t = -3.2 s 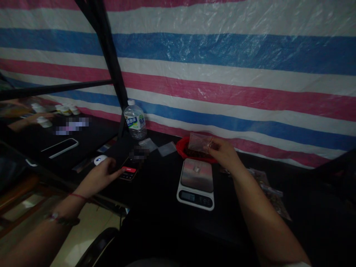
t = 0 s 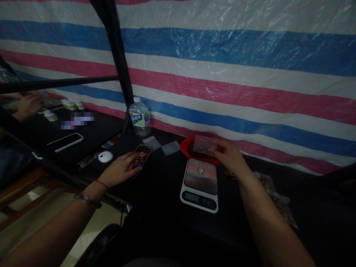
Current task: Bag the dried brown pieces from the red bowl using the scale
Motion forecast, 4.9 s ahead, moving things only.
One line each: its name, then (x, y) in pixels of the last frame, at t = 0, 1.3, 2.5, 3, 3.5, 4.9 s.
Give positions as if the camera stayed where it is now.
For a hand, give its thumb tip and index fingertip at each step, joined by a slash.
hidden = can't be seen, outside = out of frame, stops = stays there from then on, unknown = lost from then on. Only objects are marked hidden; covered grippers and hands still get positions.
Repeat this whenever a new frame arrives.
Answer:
clear zip bag: (205, 145) (195, 162) (193, 152) stops
left hand: (141, 168)/(141, 154) (201, 172)/(203, 149) (134, 174)/(137, 163) (132, 174)/(135, 159) (131, 174)/(133, 160) (137, 172)/(137, 162)
right hand: (210, 150)/(206, 146) (199, 162)/(195, 161) (200, 159)/(194, 152) (201, 159)/(195, 152) (202, 158)/(197, 150) (204, 159)/(197, 154)

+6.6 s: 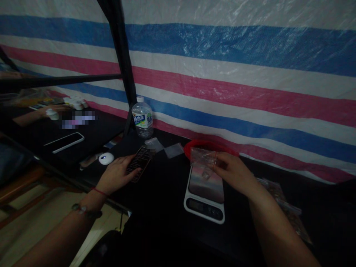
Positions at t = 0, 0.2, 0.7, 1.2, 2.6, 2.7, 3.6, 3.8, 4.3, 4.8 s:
left hand: (140, 168)/(137, 156) (140, 168)/(137, 155) (141, 167)/(137, 155) (141, 167)/(137, 156) (139, 175)/(139, 168) (136, 174)/(136, 161) (136, 168)/(132, 155) (136, 172)/(136, 158) (139, 173)/(138, 159) (204, 174)/(209, 148)
right hand: (212, 165)/(206, 163) (213, 164)/(206, 161) (213, 164)/(207, 159) (216, 163)/(209, 162) (217, 165)/(209, 160) (218, 165)/(211, 162) (221, 167)/(214, 165) (221, 167)/(212, 163) (221, 167)/(215, 166) (213, 165)/(206, 161)

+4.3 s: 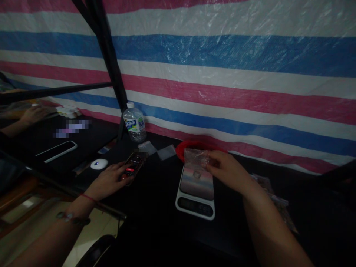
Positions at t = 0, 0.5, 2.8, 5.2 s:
clear zip bag: (195, 159) (192, 161) (181, 167) (173, 173)
left hand: (132, 177)/(131, 163) (192, 173)/(195, 147) (184, 179)/(191, 165) unknown
right hand: (206, 165)/(201, 164) (200, 164)/(194, 160) (197, 160)/(191, 159) (209, 154)/(201, 149)

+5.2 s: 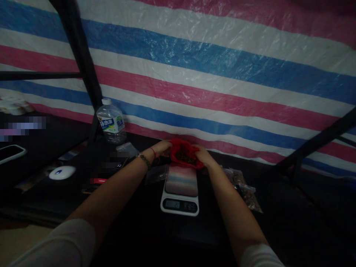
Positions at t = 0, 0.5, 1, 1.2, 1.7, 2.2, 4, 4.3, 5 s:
red plastic bowl of dried brown pieces: (184, 154) (183, 153) (183, 153) (185, 146) (184, 151) stops
right hand: (192, 153)/(185, 149) (196, 150)/(193, 144) (198, 158)/(196, 157) (204, 148)/(198, 146) (195, 149)/(192, 148) (180, 158)/(176, 156) (191, 148)/(182, 144) (185, 159)/(183, 155) (190, 150)/(185, 149)

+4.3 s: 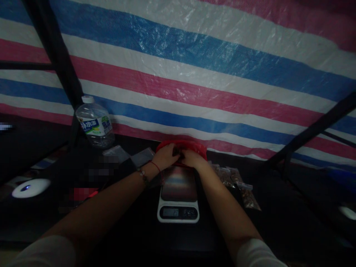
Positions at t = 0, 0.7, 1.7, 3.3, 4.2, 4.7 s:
right hand: (181, 160)/(179, 156) (186, 151)/(181, 150) (180, 159)/(175, 157) (187, 150)/(179, 148) (185, 150)/(182, 152) (184, 150)/(179, 150)

